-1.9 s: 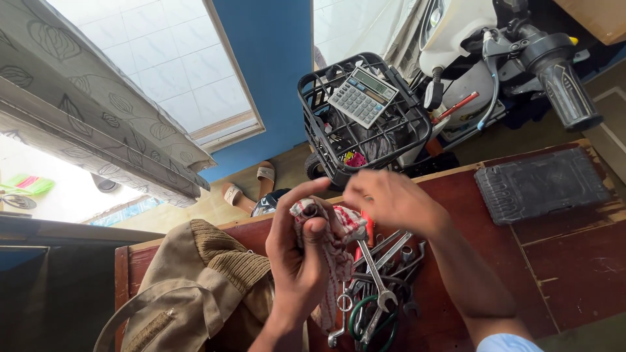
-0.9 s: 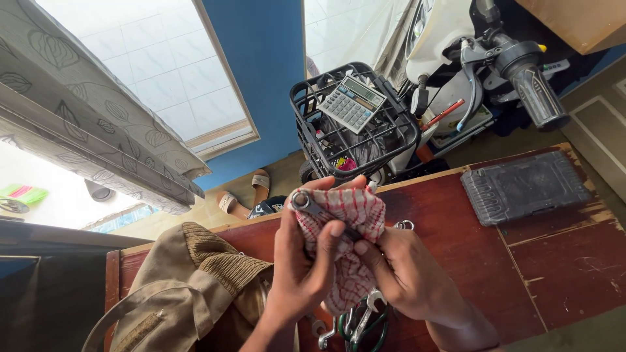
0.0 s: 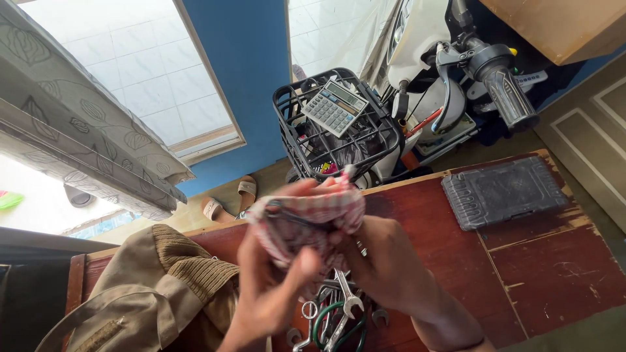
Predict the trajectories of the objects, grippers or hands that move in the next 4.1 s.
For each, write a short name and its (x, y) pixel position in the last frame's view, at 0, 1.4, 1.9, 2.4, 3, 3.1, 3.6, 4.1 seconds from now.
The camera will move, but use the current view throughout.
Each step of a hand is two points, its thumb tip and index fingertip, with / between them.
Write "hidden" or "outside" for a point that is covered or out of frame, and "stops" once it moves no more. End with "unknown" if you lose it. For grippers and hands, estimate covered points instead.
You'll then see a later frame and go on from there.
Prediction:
red and white checkered cloth: (308, 223) (305, 250) (304, 241) (294, 257) (281, 244) (281, 245) stops
dark combination wrench: (308, 225) (351, 224) (420, 188) (331, 230) (371, 197) (378, 202) (359, 217) (354, 215)
left hand: (307, 252)/(305, 187) (331, 261)/(350, 221) (311, 249)/(321, 215) (284, 227)/(299, 235) (264, 213)/(282, 218) (263, 211)/(282, 223) (257, 213)/(294, 211) (266, 214)/(282, 230)
right hand: (338, 237)/(343, 247) (392, 217)/(376, 226) (458, 185)/(449, 181) (342, 254)/(343, 223) (378, 219)/(363, 224) (378, 223)/(363, 227) (362, 226)/(346, 228) (364, 229)/(354, 243)

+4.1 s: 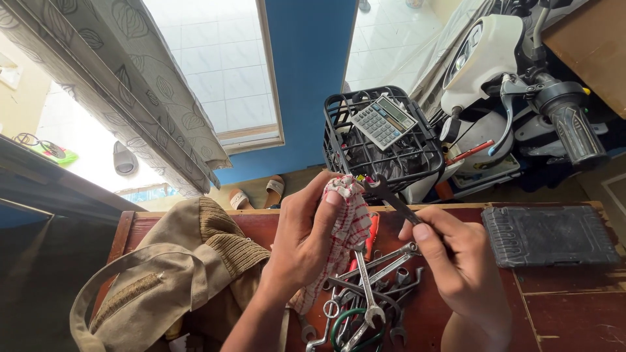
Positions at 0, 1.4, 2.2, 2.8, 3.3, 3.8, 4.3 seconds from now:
red and white checkered cloth: (345, 227) (348, 234) (339, 229) (374, 232) (359, 205) (337, 215) (335, 213)
dark combination wrench: (408, 214) (379, 220) (389, 230) (391, 208) (369, 207) (351, 226) (357, 223)
left hand: (338, 190)/(342, 211) (340, 199)/(358, 203) (356, 214)/(339, 230) (368, 198)/(376, 211) (370, 203)/(374, 195) (342, 196)/(351, 214) (353, 205)/(360, 210)
right hand: (417, 229)/(402, 242) (387, 234)/(378, 256) (397, 242)/(389, 259) (404, 226)/(389, 242) (374, 239)/(360, 232) (356, 252)/(354, 245) (367, 241)/(366, 231)

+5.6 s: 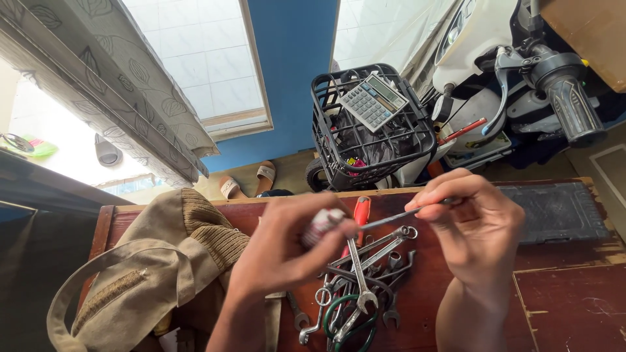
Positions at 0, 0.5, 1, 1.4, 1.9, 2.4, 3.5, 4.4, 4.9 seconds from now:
red and white checkered cloth: (321, 227) (300, 214) (336, 210) (307, 203) (333, 211) (337, 206) (314, 223) (302, 202) (311, 213)
dark combination wrench: (396, 217) (335, 232) (349, 215) (345, 212) (359, 208) (353, 205) (338, 224) (335, 216) (343, 212)
left hand: (358, 227)/(336, 241) (301, 222)/(326, 203) (355, 217)/(367, 162) (335, 191)/(301, 155) (329, 202)/(350, 172) (341, 202)/(351, 158) (289, 198)/(300, 188) (307, 185)/(295, 144) (298, 198)/(318, 173)
right hand: (421, 209)/(429, 203) (353, 239)/(344, 230) (353, 239)/(341, 230) (349, 235)/(347, 225) (359, 231)/(362, 224) (357, 235)/(359, 227) (351, 250)/(344, 231) (349, 233)/(350, 244) (356, 224)/(335, 223)

